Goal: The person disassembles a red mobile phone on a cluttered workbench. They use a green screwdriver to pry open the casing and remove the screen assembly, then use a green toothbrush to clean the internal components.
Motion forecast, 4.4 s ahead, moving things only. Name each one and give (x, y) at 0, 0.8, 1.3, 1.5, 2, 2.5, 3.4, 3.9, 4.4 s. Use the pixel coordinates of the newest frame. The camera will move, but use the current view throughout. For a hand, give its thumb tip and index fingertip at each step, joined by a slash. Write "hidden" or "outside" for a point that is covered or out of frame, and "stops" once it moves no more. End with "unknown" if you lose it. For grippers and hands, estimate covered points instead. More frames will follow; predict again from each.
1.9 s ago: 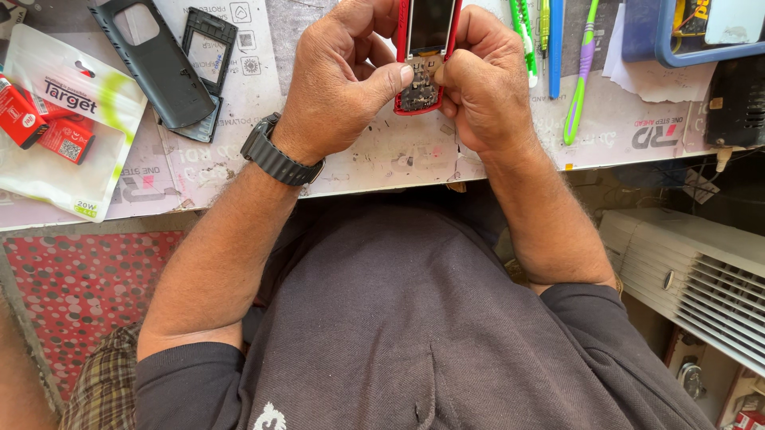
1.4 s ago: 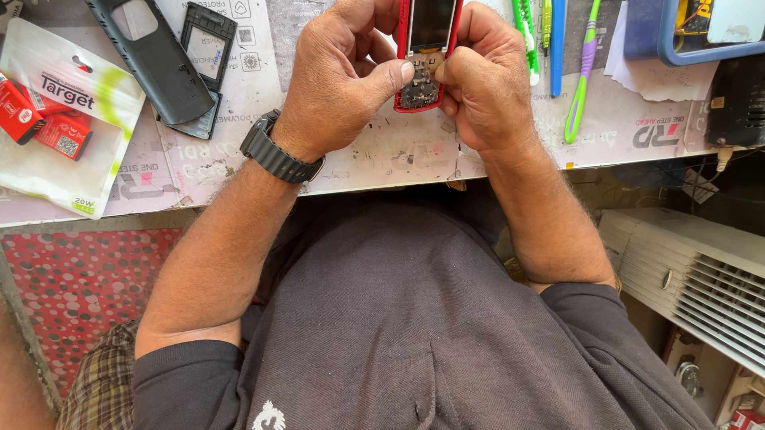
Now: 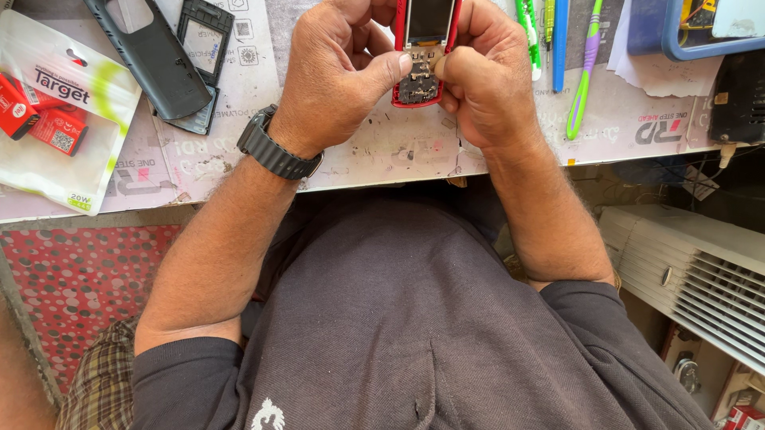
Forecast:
red mobile phone: (423, 43) (418, 33) (412, 29) (412, 20) (396, 3) (401, 18) (412, 43) (403, 61) (407, 59)
black phone battery: hidden hidden hidden hidden (387, 38) (391, 57) (218, 50) stops
left hand: (407, 57)/(412, 11) (402, 51)/outside (394, 35)/outside (403, 32)/outside outside (377, 10)/(411, 5) (413, 60)/(399, 13) (421, 78)/(395, 23) (417, 86)/outside
right hand: (447, 64)/(439, 42) (448, 71)/(434, 40) (434, 72)/(424, 35) (427, 60)/(421, 17) (407, 45)/outside (401, 56)/(424, 28) unknown

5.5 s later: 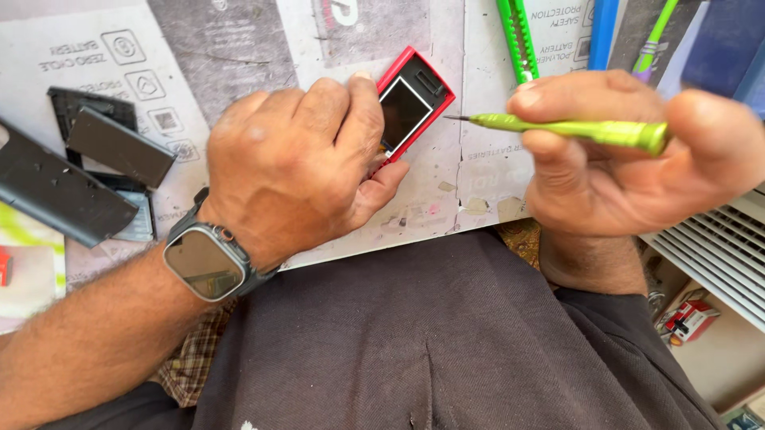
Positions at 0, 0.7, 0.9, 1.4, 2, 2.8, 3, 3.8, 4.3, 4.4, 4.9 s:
red mobile phone: (390, 125) (388, 127) (387, 130) (377, 139) (378, 143) (380, 151) (382, 149) (381, 147) (381, 149) (380, 145) (373, 124)
green screwdriver: (562, 128) (529, 119) (509, 139) (442, 193) (437, 213) (467, 324) hidden (471, 354) hidden (471, 331) hidden
left hand: (395, 162)/(368, 88) (397, 163)/(367, 89) (395, 167)/(363, 93) (383, 172)/(359, 97) (383, 177)/(357, 106) (386, 183)/(355, 126) (388, 182)/(357, 129) (387, 179)/(358, 124) (387, 182)/(359, 122) (386, 180)/(358, 118) (380, 169)/(344, 92)
right hand: (534, 128)/(689, 85) (502, 125)/(633, 83) (491, 136)/(593, 89) (449, 172)/(489, 154) (471, 190)/(487, 177) (473, 195)/(506, 186) (490, 185)/(511, 165) (483, 188)/(515, 169) (487, 184)/(509, 170) (484, 182)/(513, 167) (480, 144)/(503, 129)

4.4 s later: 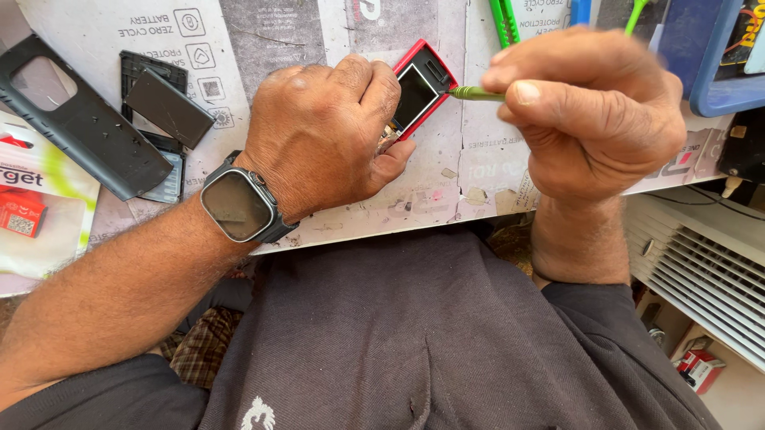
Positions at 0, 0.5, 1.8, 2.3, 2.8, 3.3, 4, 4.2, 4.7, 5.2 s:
red mobile phone: (399, 111) (396, 85) (399, 81) (401, 93) (400, 85) stops
green screwdriver: (490, 94) (497, 58) (482, 72) (479, 73) (478, 65) (469, 66) (478, 51) (479, 51) (480, 51) (470, 51)
left hand: (403, 146)/(383, 85) (400, 127)/(375, 54) (409, 122)/(380, 37) (409, 124)/(387, 37) (408, 121)/(385, 29) stops
right hand: (491, 114)/(515, 92) (488, 73)/(508, 40) (473, 71)/(493, 45) (474, 79)/(489, 46) (462, 89)/(484, 59) (466, 75)/(483, 42) (492, 56)/(520, 16) (488, 59)/(517, 15) (488, 54)/(516, 13) (481, 55)/(506, 17)

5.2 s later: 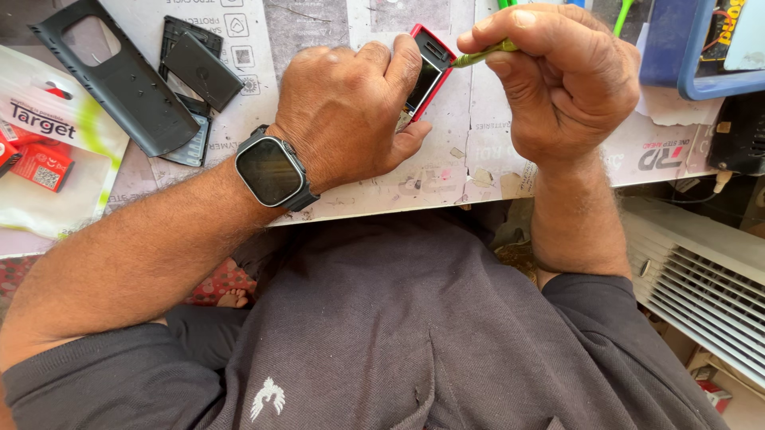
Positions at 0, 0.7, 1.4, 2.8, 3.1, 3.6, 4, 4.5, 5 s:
red mobile phone: (416, 88) (381, 60) (373, 27) (410, 102) (403, 100) stops
green screwdriver: (488, 51) (564, 20) (549, 25) hidden (515, 78) (501, 77) (500, 78) (500, 74) (496, 80)
left hand: (420, 127)/(403, 40) (374, 57)/(358, 33) (369, 2)/(335, 27) (425, 138)/(424, 84) (417, 136)/(429, 83) (416, 136)/(429, 82) (417, 136)/(429, 82) (418, 126)/(438, 85) (416, 124)/(434, 87)
right hand: (498, 56)/(521, 20) (603, 21)/outside (618, 3)/outside unknown

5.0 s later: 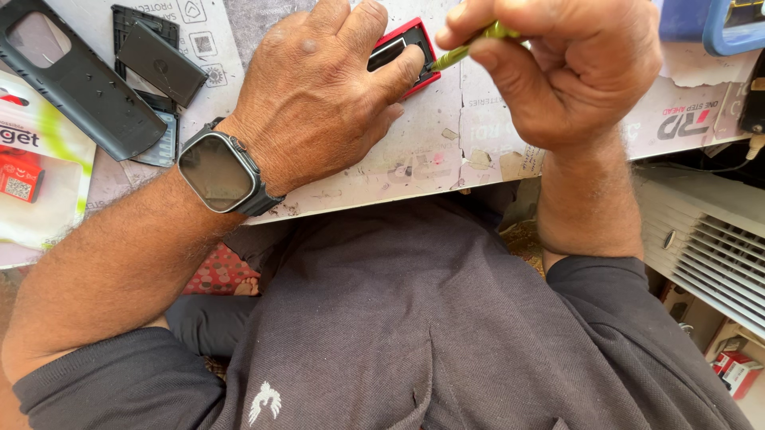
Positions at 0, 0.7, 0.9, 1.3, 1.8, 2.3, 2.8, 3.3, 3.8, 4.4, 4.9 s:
green screwdriver: (475, 44) (468, 64) (471, 65) (468, 67) (469, 60) (464, 71) (465, 73) (463, 72) (471, 56) stops
right hand: (473, 54)/(493, 16) (459, 76)/(478, 46) (467, 75)/(480, 56) (458, 81)/(481, 52) (462, 73)/(480, 47) (465, 78)/(474, 54) (454, 102)/(474, 62) (461, 82)/(475, 53) (468, 62)/(484, 25) (483, 50)/(494, 19) (473, 55)/(488, 18)

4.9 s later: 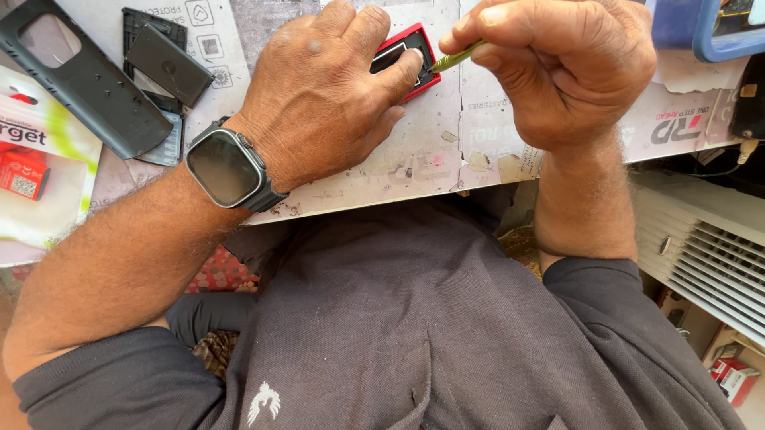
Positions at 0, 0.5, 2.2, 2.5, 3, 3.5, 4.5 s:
red mobile phone: (377, 75) (379, 93) (364, 21) (364, 21) (377, 29) (398, 34) (412, 43)
green screwdriver: (470, 51) (486, 10) (447, 143) (493, 82) (549, 7) (561, 11) (561, 11)
green utility knife: (526, 41) (526, 41) (526, 41) (526, 41) (568, 13) (579, 46) (579, 46)
left hand: (392, 107)/(410, 60) (395, 112)/(419, 10) outside/(343, 14) outside (366, 12)/outside (390, 15)/outside (394, 46)/outside
right hand: (474, 50)/(488, 15) (472, 13)/(485, 7) (447, 134)/(443, 109) (485, 66)/(489, 37) (516, 9)/outside (421, 62)/(414, 5) (447, 66)/(428, 16)

